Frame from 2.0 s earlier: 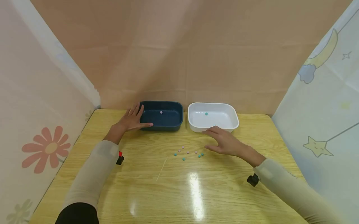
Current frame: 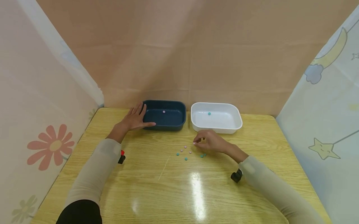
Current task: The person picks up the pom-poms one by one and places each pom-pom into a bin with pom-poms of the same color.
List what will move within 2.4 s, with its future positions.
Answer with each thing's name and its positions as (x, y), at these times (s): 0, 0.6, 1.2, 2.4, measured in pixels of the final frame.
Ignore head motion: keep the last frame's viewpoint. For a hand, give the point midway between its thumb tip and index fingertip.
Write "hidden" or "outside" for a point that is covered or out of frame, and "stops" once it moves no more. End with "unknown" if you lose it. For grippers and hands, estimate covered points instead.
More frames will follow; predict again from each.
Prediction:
small pink pom-pom: (194, 143) (187, 128) (182, 114) (180, 112)
right hand: (197, 145) (189, 130) (184, 115) (182, 108)

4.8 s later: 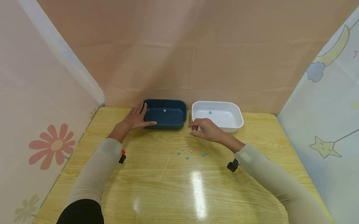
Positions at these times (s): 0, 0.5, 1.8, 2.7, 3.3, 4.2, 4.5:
small pink pom-pom: (186, 146) (186, 146) (186, 146) (186, 144) (185, 140) (185, 125) (184, 121)
right hand: (192, 132) (191, 140) (188, 147) (189, 147) (188, 143) (188, 127) (186, 123)

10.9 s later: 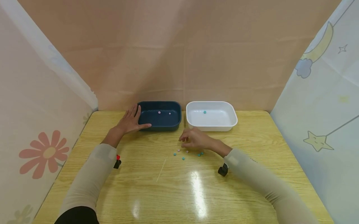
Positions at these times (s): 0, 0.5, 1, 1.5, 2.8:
small pink pom-pom: (178, 150) (178, 150) (178, 150) (178, 150) (177, 142)
right hand: (183, 145) (180, 151) (180, 152) (180, 153) (179, 144)

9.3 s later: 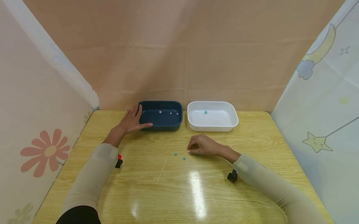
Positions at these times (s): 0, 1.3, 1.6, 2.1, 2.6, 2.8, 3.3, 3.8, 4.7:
small pink pom-pom: (188, 151) (188, 149) (186, 142) (185, 130) (183, 121) (182, 119) (181, 114) (179, 112) (161, 115)
right hand: (191, 153) (190, 151) (188, 144) (187, 133) (185, 122) (184, 120) (183, 115) (181, 113) (181, 109)

